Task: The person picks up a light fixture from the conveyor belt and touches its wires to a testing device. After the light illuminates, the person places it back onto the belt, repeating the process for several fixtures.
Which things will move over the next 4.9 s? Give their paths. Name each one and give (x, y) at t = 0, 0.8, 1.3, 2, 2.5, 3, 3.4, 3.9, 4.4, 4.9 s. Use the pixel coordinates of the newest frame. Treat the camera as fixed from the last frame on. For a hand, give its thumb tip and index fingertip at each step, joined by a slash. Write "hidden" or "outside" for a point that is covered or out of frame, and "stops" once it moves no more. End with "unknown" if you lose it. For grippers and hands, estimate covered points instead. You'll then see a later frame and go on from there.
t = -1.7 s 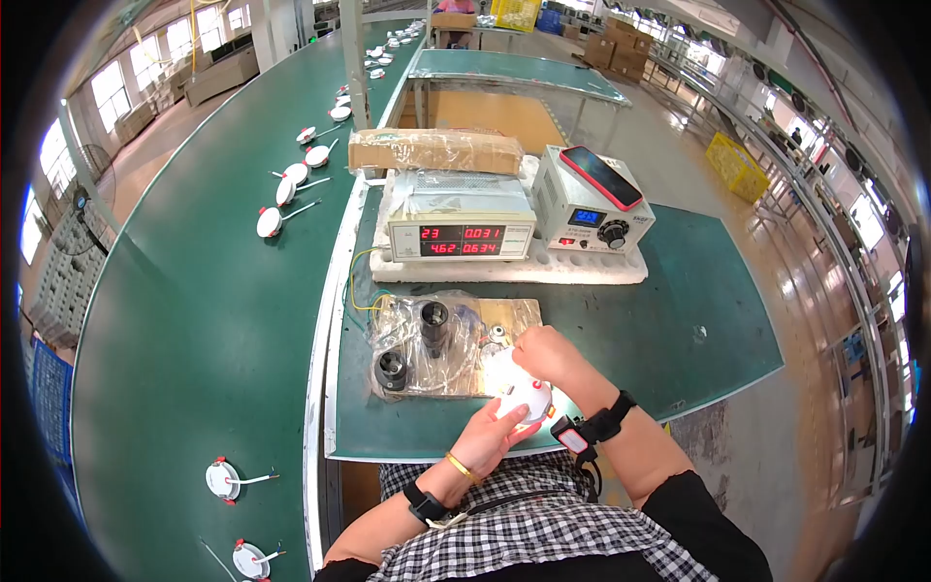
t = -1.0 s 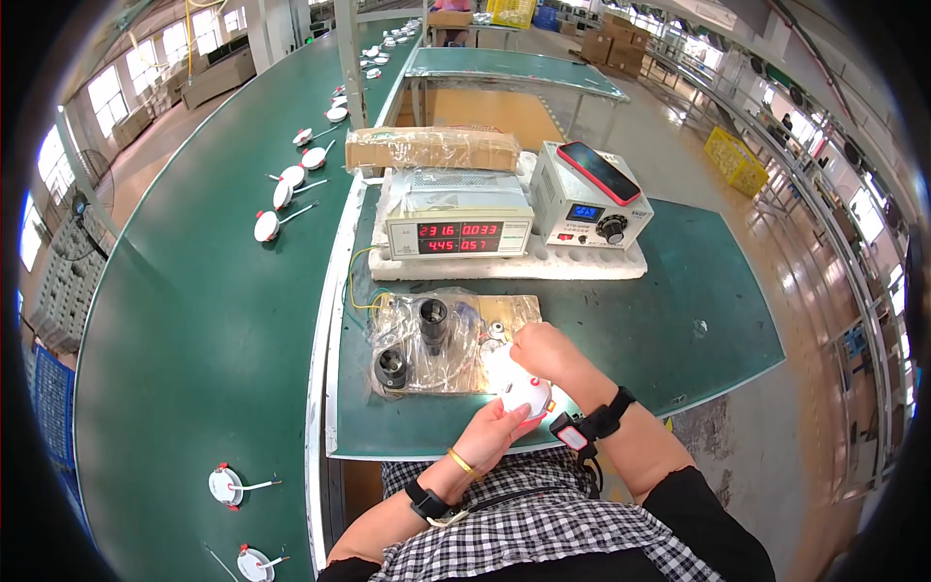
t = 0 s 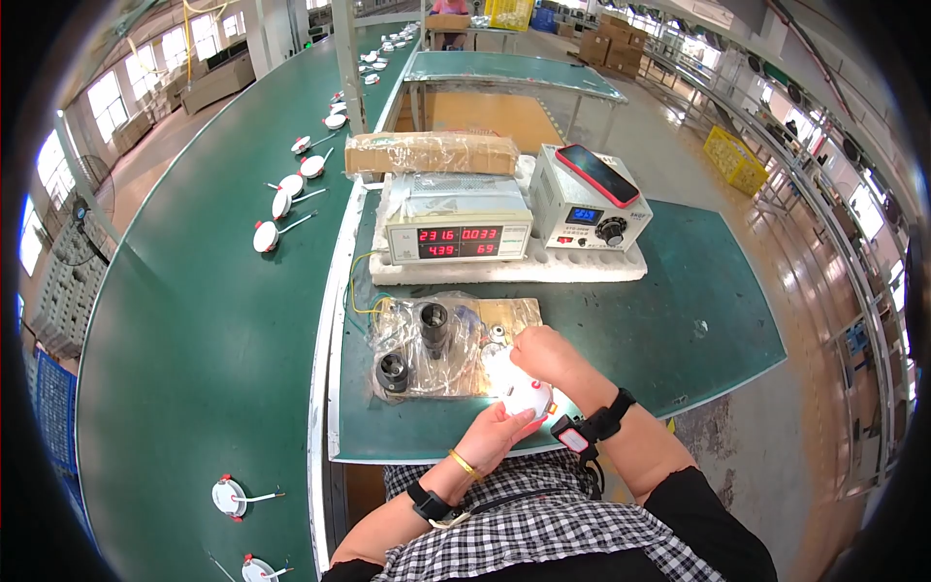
left hand: (529, 410)/(540, 401) (527, 408)/(539, 400) (524, 407)/(538, 403) (526, 407)/(538, 405) (523, 406)/(538, 406) (525, 406)/(538, 406) (526, 406)/(538, 405) (525, 405)/(540, 404) (519, 402)/(538, 404) (511, 394)/(537, 398)

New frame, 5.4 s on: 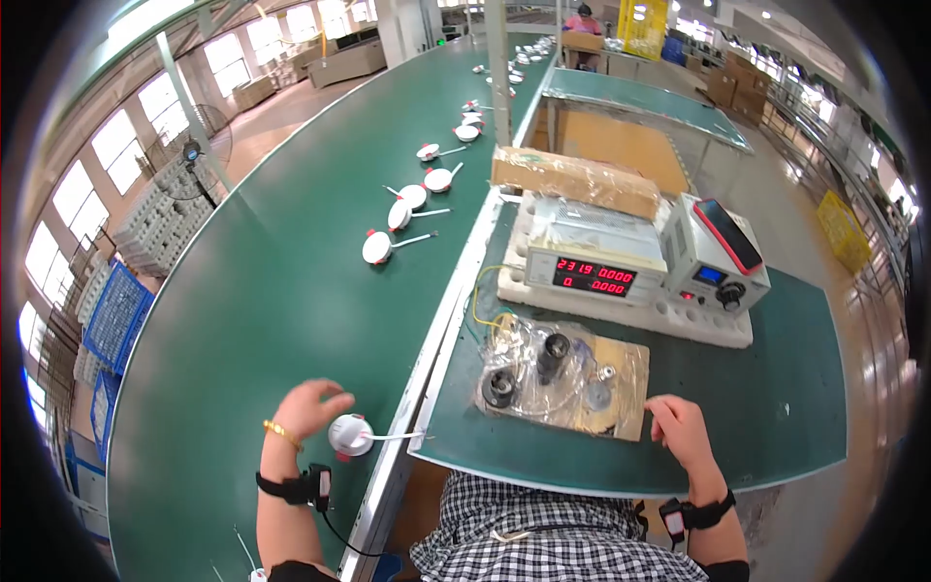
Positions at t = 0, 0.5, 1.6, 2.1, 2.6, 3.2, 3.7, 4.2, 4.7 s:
round white downlight with red clips: (377, 247) (380, 244) (631, 479) (630, 447) (620, 455) (613, 450) stops
left hand: (344, 399)/(336, 393) (386, 261)/(375, 246) (611, 425)/(634, 398) (614, 457)/(614, 427) (616, 463)/(623, 451) (604, 445)/(620, 450) (612, 458)/(620, 447) (612, 460)/(623, 450) (616, 470)/(626, 454)
right hand: (654, 407)/(648, 415) (681, 395)/(672, 399) (642, 420)/(628, 417) (665, 396)/(656, 390) (629, 395)/(633, 402) (618, 394)/(623, 399) stops

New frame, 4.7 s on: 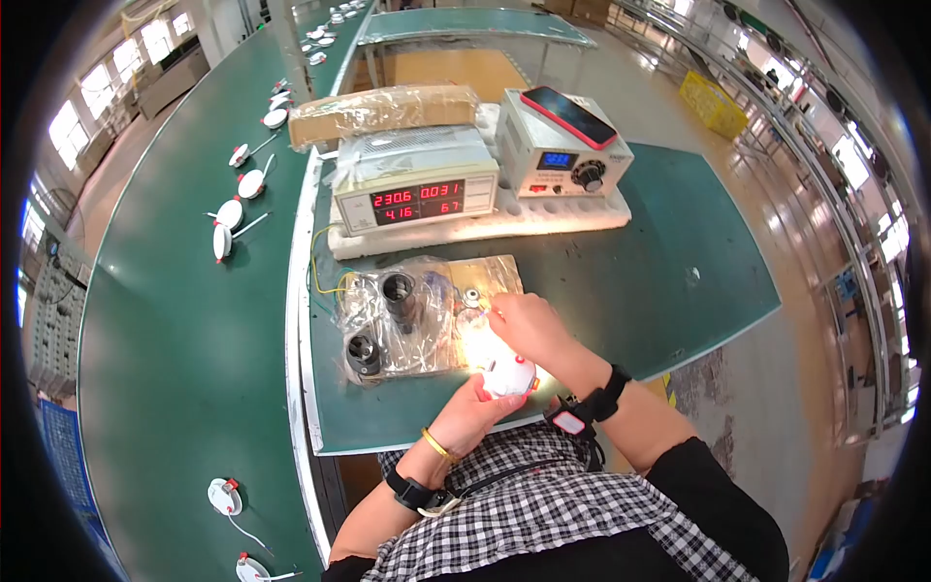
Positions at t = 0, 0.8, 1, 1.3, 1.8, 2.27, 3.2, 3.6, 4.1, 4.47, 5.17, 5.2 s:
round white downlight with red clips: (509, 377) (325, 415) (221, 479) stops
round white downlight with red clips: (221, 242) (221, 242) (221, 242) (215, 243) (291, 306) (471, 425) (515, 408) (508, 390) (492, 383) stops
left hand: (519, 397)/(525, 375) (320, 424)/(316, 397) (215, 385)/(202, 375) (236, 261)/(214, 243) (279, 304)/(293, 304) (462, 427)/(466, 401) (448, 384)/(455, 365) (507, 400)/(502, 378) (499, 391)/(500, 378) (493, 385)/(500, 368) stops
right hand: (496, 314)/(503, 319) (503, 314)/(506, 321) (537, 307)/(536, 316) (554, 296)/(549, 306) (487, 284)/(478, 278) (452, 384)/(446, 401) (519, 321)/(506, 321) (513, 311)/(509, 313) (494, 317)/(499, 317) stops

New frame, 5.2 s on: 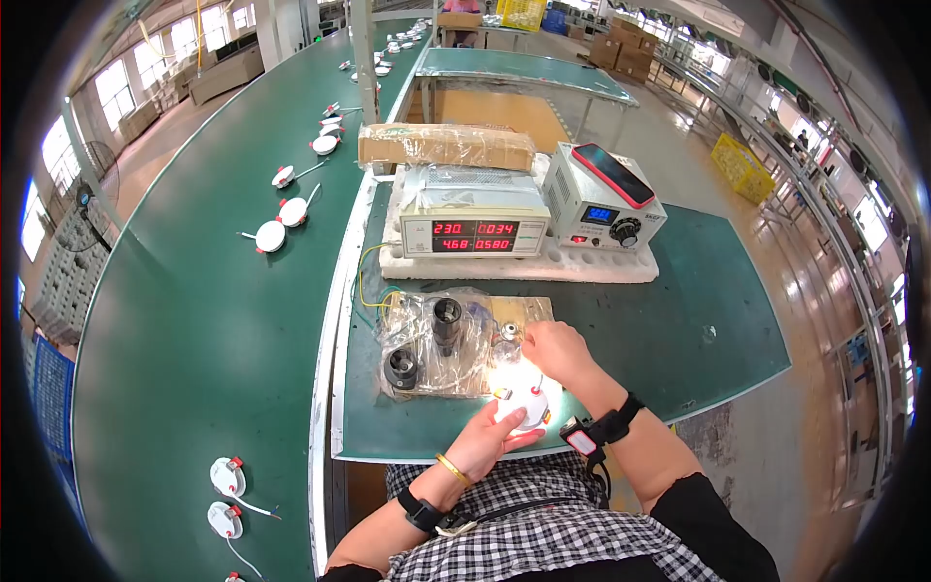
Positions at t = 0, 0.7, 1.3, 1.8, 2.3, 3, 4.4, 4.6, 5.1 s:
round white downlight with red clips: (522, 406) (524, 406) (525, 404) (521, 412) (246, 447) stops
round white downlight with red clips: (271, 236) (271, 236) (271, 236) (271, 236) (271, 236) (274, 252) (542, 389) (539, 386) (541, 406)
left hand: (523, 411)/(531, 400) (527, 415)/(534, 404) (527, 414)/(536, 407) (505, 408)/(523, 406) (242, 338)/(228, 332) (290, 265)/(267, 235) (521, 415)/(509, 385) (532, 408)/(522, 382) (540, 418)/(542, 402)
right hand: (529, 345)/(532, 346) (525, 345)/(533, 348) (526, 345)/(535, 348) (521, 346)/(525, 348) (564, 349)/(563, 359) (544, 334)/(535, 334) (564, 343)/(559, 330) (566, 343)/(563, 330) (534, 353)/(542, 359)

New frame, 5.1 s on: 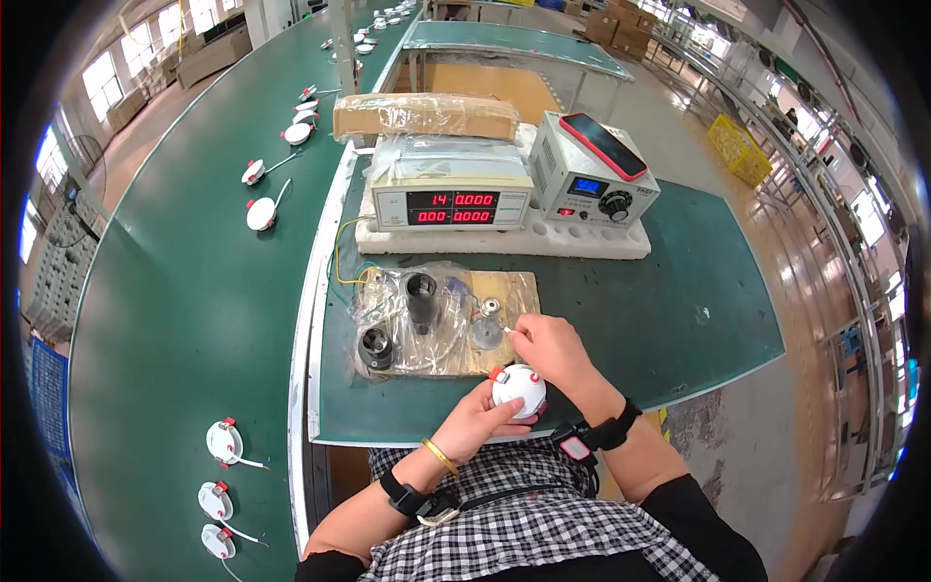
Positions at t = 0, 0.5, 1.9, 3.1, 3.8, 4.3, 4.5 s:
round white downlight with red clips: (518, 391) (515, 382) (514, 381) (207, 431) stops
round white downlight with red clips: (260, 214) (260, 214) (260, 214) (260, 214) (284, 226) (528, 418) (537, 439)
left hand: (520, 402)/(524, 385) (503, 382)/(523, 384) (514, 394)/(525, 388) (224, 347)/(211, 336) (282, 236)/(294, 230) (476, 385)/(469, 349) (504, 354)/(499, 351)
right hand: (514, 332)/(524, 338) (513, 327)/(518, 330) (510, 329)/(518, 333) (543, 323)/(542, 330) (522, 304)/(512, 294) (510, 358)/(497, 369) (513, 378)/(503, 386)

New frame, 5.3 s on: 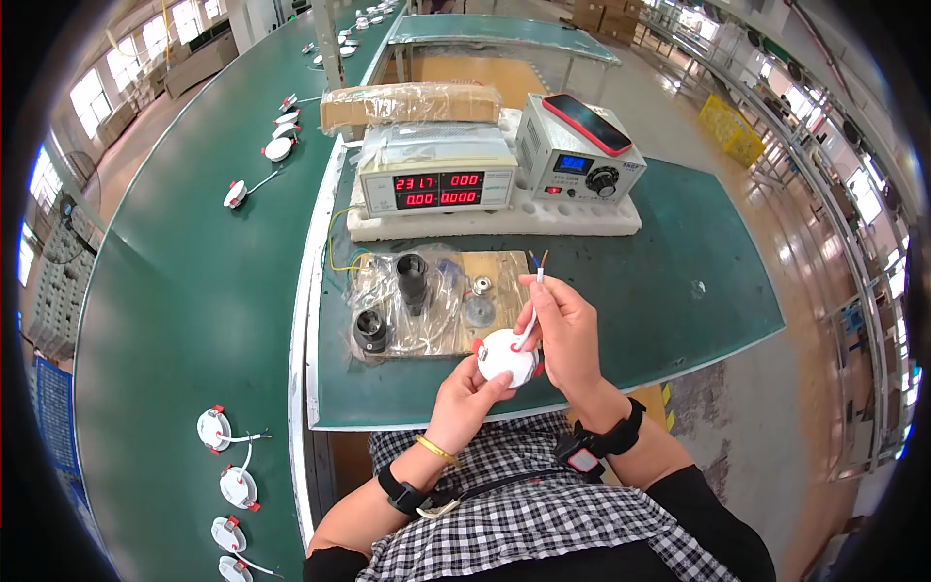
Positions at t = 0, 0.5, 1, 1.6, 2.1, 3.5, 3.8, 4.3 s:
left hand: (508, 377)/(502, 353) (510, 377)/(509, 357) (505, 365)/(508, 347) (506, 363)/(516, 354) (514, 373)/(521, 357) (515, 373)/(525, 366) stops
right hand: (539, 287)/(520, 289) (509, 310)/(515, 317) stops

